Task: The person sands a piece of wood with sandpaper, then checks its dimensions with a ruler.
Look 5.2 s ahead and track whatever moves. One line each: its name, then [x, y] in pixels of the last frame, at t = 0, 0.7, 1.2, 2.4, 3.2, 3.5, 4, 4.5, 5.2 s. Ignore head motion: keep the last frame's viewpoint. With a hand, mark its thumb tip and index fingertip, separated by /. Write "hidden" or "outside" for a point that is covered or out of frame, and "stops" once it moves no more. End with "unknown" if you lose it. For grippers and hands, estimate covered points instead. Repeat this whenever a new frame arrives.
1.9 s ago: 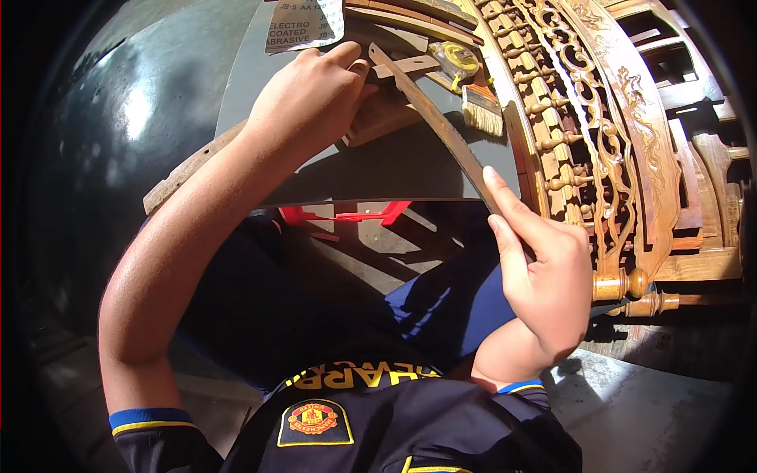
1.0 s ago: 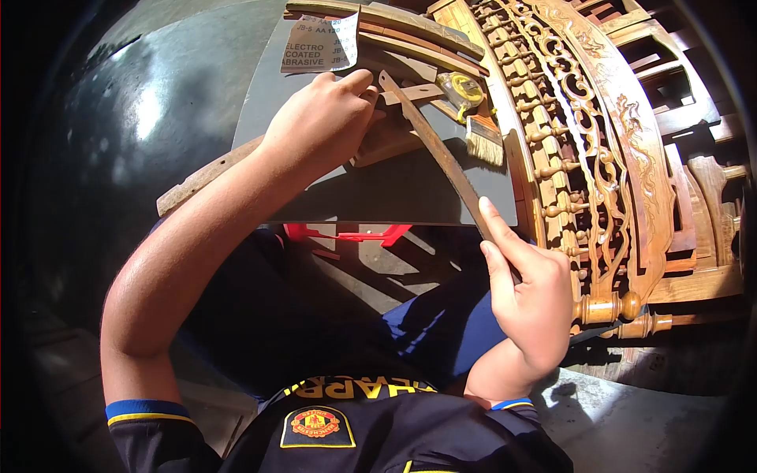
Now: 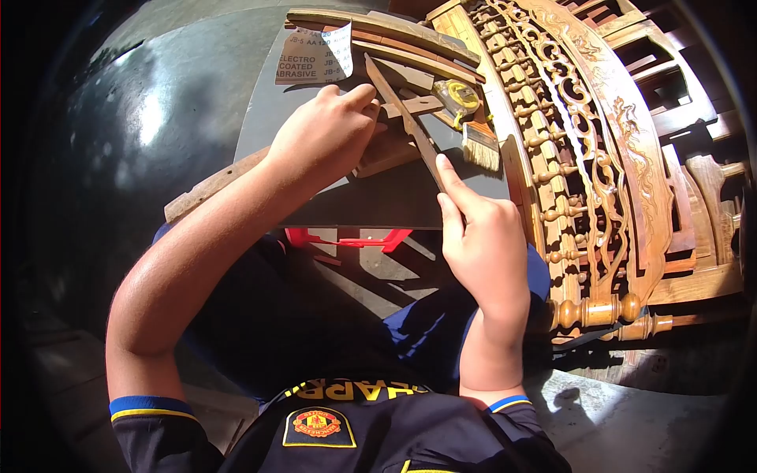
long rusty saw blade: [422, 142] [445, 186] [441, 180] [429, 156] [423, 144] [407, 121] [417, 127] [418, 128] [454, 165]
long wooden strip with holes: [257, 158] [256, 155] [254, 154] [256, 155] [261, 158] [274, 162] [396, 120] [292, 165] [287, 176]
left hand: [375, 130]/[363, 118] [371, 124]/[359, 113] [373, 128]/[364, 115] [373, 129]/[363, 117] [380, 131]/[368, 119] [380, 136]/[365, 121] [378, 149]/[360, 132] [407, 173]/[372, 97] [401, 165]/[362, 119]
right hand: [445, 196]/[436, 154] [469, 259]/[467, 211] [464, 249]/[463, 202] [449, 202]/[452, 206] [443, 199]/[445, 178] [433, 186]/[435, 161] [444, 193]/[447, 165] [445, 194]/[448, 162] [487, 237]/[490, 185]

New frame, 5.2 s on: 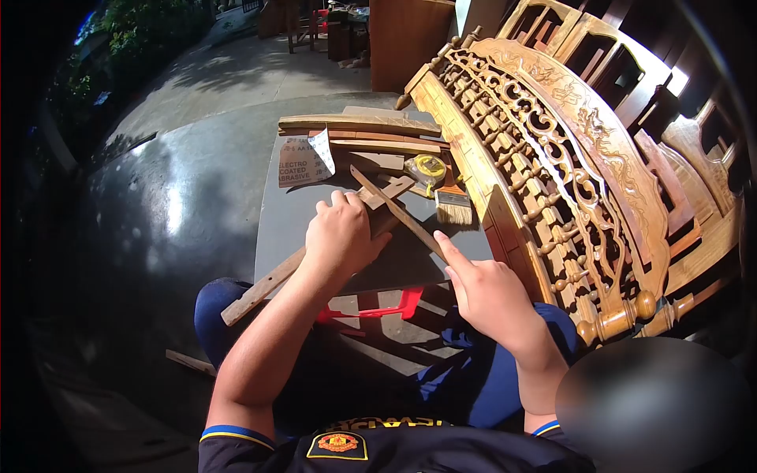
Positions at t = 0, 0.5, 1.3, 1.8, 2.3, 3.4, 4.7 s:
long rusty saw blade: [418, 229] [421, 232] [424, 233] [401, 216] [409, 219] [419, 223] [400, 213]
long wooden strip with holes: [298, 259] [296, 257] [290, 256] [285, 257] [292, 254] [286, 252] [279, 257]
right hand: [457, 280]/[451, 238] [464, 281]/[454, 244] [465, 278]/[453, 241] [429, 251]/[420, 222] [448, 259]/[435, 227] [459, 261]/[445, 233] [429, 247]/[418, 224]

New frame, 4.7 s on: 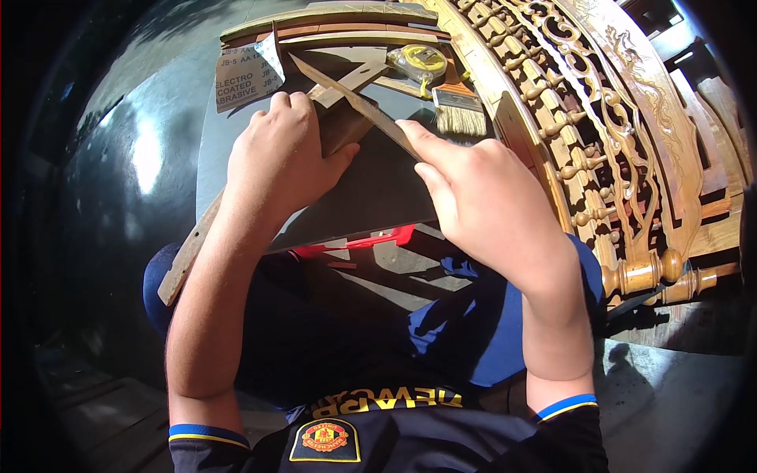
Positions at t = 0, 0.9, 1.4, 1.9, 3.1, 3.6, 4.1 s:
long rusty saw blade: [378, 118] [407, 138] [412, 134] [378, 119] [408, 137] [445, 153] [385, 119]
long wooden strip with holes: [216, 207] [223, 200] [223, 201] [327, 94] [332, 97] [212, 213] [326, 90]
right hand: [428, 169]/[408, 134] [473, 199]/[444, 154] [475, 189]/[450, 149] [426, 173]/[411, 139] [458, 185]/[437, 148] [500, 210]/[474, 163] [437, 176]/[418, 136]

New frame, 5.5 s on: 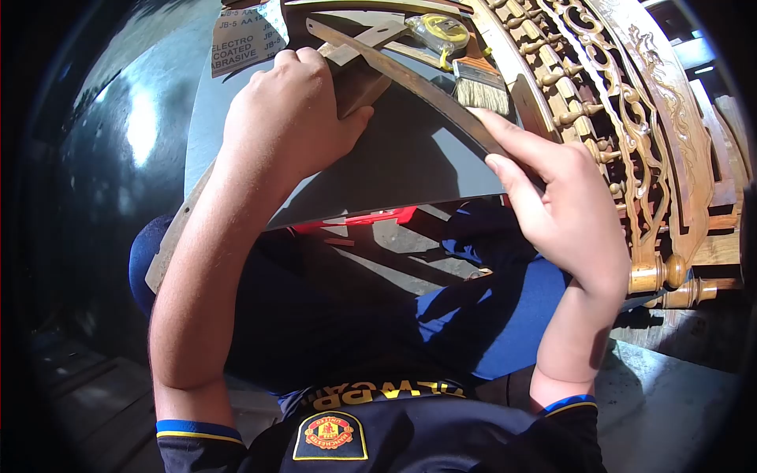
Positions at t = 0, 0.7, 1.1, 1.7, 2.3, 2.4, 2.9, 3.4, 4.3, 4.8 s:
long rusty saw blade: [435, 97] [456, 100] [406, 86] [478, 119] [414, 87] [473, 119] [475, 94] [495, 138] [522, 120] [526, 150]
long wooden strip with holes: [206, 180] [212, 174] [209, 175] [224, 161] [206, 170] [209, 169] [337, 47] [205, 188] [180, 101] [195, 86]
left hand: [356, 108]/[301, 80] [361, 110]/[305, 80] [358, 111]/[305, 78] [358, 111]/[305, 76] [361, 106]/[303, 74] [360, 109]/[302, 78] [366, 102]/[301, 69] [351, 80]/[289, 48] [306, 36]/[308, 26] [326, 63]/[343, 43]
right hand: [496, 157]/[474, 115] [515, 165]/[488, 117] [456, 141]/[436, 102] [541, 203]/[520, 146] [475, 149]/[452, 102] [544, 202]/[522, 143] [537, 164]/[524, 117] [558, 212]/[544, 155] [610, 233]/[598, 196] [614, 239]/[598, 216]

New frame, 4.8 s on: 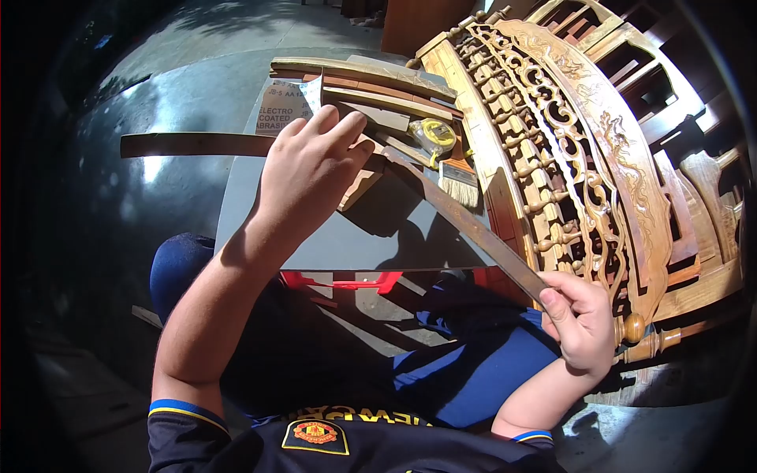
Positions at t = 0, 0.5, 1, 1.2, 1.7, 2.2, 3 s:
long rusty saw blade: [479, 234] [440, 229] [400, 217] [387, 201] [375, 214] [384, 252] [498, 245]
long wooden strip with holes: [258, 145] [216, 191] [279, 134] [260, 131] [258, 169] [177, 162] [189, 119]
left hand: [353, 158]/[367, 146] [328, 162]/[334, 137] [303, 129]/[293, 148] [290, 122]/[281, 142] [306, 162]/[313, 148] [275, 138]/[294, 113] [311, 143]/[343, 130]
right hand: [542, 293]/[533, 279] [505, 300]/[502, 280] [449, 287]/[450, 266] [435, 280]/[435, 255] [390, 303]/[395, 284] [413, 377]/[393, 361] [593, 379]/[534, 364]

